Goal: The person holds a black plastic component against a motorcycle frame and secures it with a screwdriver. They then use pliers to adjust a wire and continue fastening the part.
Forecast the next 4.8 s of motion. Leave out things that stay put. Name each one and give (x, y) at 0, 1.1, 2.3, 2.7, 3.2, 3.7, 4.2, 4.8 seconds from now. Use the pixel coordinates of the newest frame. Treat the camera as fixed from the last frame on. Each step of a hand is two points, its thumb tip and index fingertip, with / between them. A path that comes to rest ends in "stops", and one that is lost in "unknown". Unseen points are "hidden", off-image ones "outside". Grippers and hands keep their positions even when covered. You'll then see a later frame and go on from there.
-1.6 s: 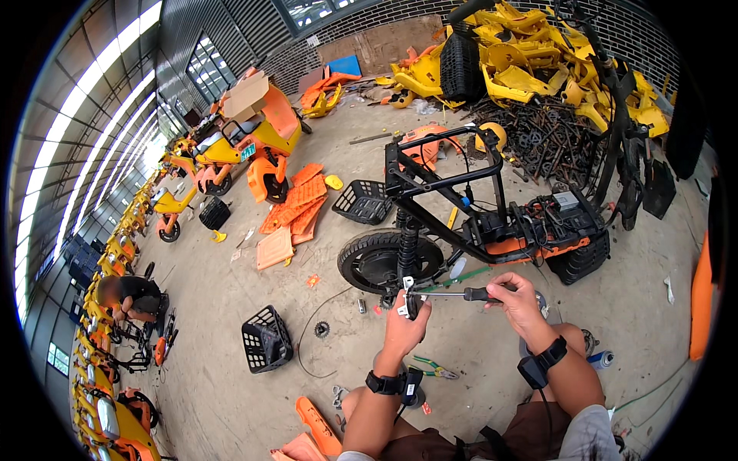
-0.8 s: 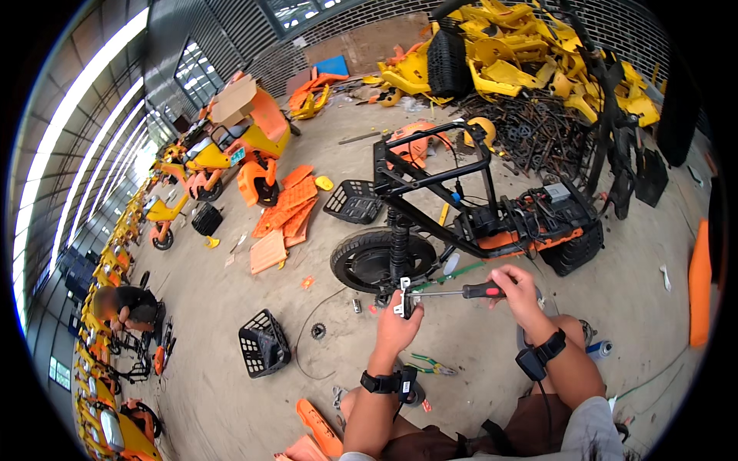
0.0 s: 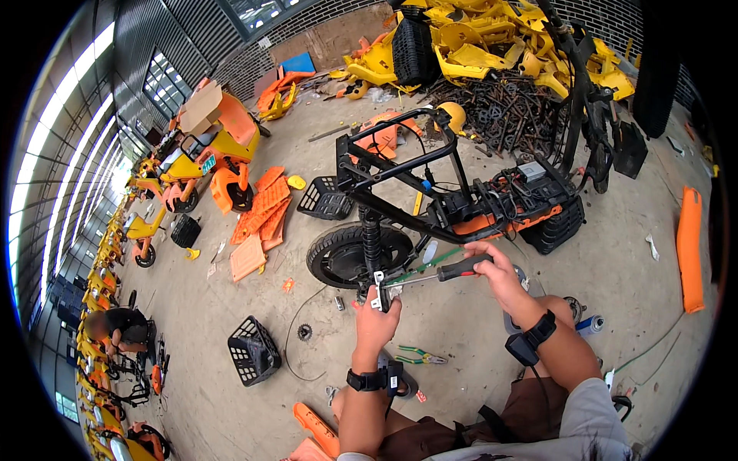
black and red screwdriver: (444, 273) (444, 272) (466, 269) (456, 292) (448, 294) (447, 293) (451, 289) hidden
black plastic component with metal bracket: (382, 295) (381, 294) (389, 295) (416, 297) (420, 301) (413, 299) (390, 290) (385, 304)
left hand: (397, 300)/(385, 296) (398, 298)/(386, 295) (405, 299)/(393, 292) (427, 302)/(414, 297) (431, 308)/(419, 299) (424, 306)/(412, 296) (407, 291)/(399, 297) (400, 301)/(394, 300)
right hand: (475, 259)/(466, 248) (476, 256)/(468, 243) (490, 249)/(490, 234) (438, 295)/(437, 282) (431, 296)/(431, 289) (432, 296)/(433, 289) (442, 295)/(443, 290) (478, 359)/(478, 359)

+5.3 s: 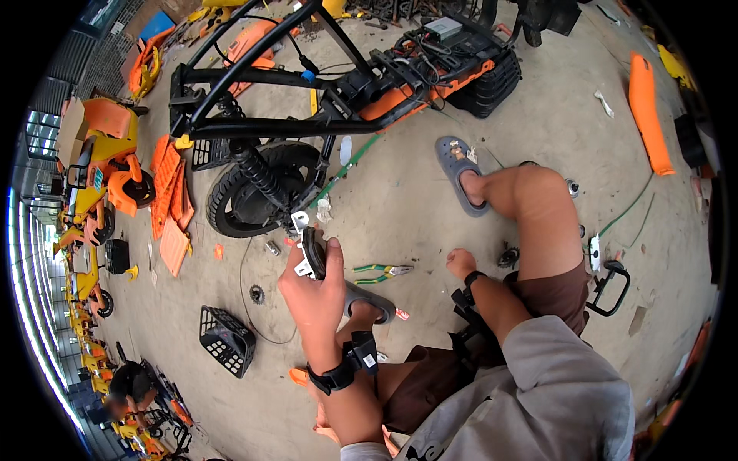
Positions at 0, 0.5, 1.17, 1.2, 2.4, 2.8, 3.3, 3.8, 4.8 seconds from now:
black and red screwdriver: hidden (398, 160) (387, 146) (384, 151) (358, 218) (357, 217) (375, 213) (378, 206) (378, 187)
black plastic component with metal bracket: (312, 250) (300, 261) (301, 237) (302, 237) (274, 248) (272, 249) (293, 235) (296, 227) (303, 225)
left hand: (332, 242)/(322, 240) (307, 245)/(287, 220) (310, 228)/(299, 226) (311, 228)/(298, 226) (283, 230)/(265, 219) (281, 233)/(265, 223) (308, 224)/(289, 215) (308, 215)/(290, 207) (314, 213)/(299, 208)
right hand: (448, 263)/(448, 258) (395, 118)/(384, 106) (427, 142)/(411, 131) (424, 146)/(406, 134) (392, 215)/(376, 205) (390, 213)/(376, 203) (402, 212)/(390, 199) (400, 197)/(394, 199) (421, 159)/(407, 144)

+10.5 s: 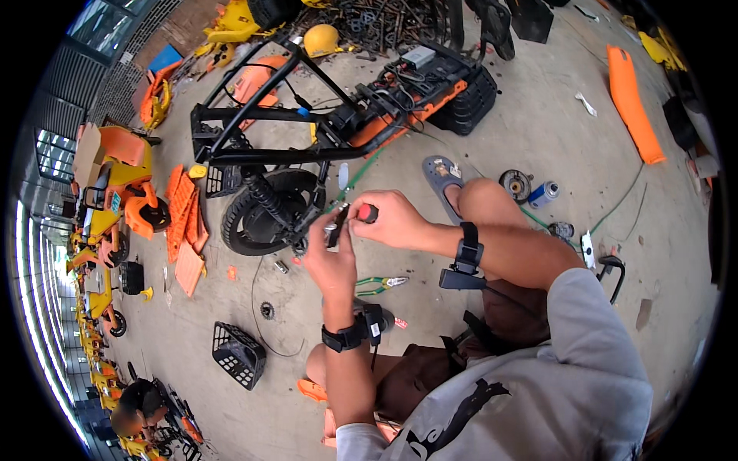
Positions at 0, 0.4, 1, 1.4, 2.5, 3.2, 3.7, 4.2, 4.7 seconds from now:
black and red screwdriver: (366, 213) (406, 240) hidden hidden hidden (423, 174) (388, 197) stops
black plastic component with metal bracket: (337, 226) (317, 224) (300, 246) (308, 243) hidden (366, 213) (317, 222) stops
left hand: (344, 225)/(332, 215) (321, 222)/(308, 211) (301, 249)/(286, 240) (306, 248)/(288, 240) (317, 218)/(302, 215) (355, 218)/(331, 200) (312, 231)/(285, 222) (317, 233)/(296, 226) (319, 231)/(304, 226)
right hand: (357, 225)/(358, 216) (359, 220)/(364, 221) (452, 267)/(454, 274) (443, 265)/(443, 270) (425, 141)/(430, 147) (448, 151)/(449, 155) (417, 176)/(421, 174) (415, 173)/(416, 174) (410, 185)/(412, 179)

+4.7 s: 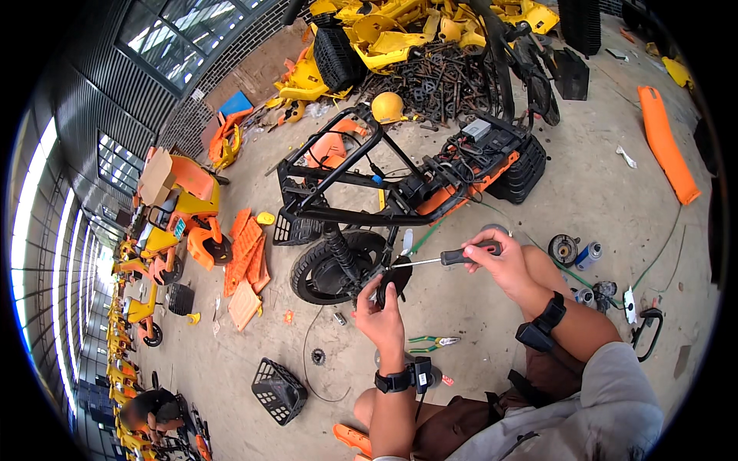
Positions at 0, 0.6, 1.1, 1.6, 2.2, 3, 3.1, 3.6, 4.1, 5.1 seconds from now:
right hand: (470, 250)/(471, 244) (464, 265)/(467, 253) (466, 260)/(468, 251) (467, 257)/(468, 249) (470, 253)/(472, 250) (470, 263)/(469, 246) (471, 260)/(469, 243) (476, 256)/(471, 235) stops

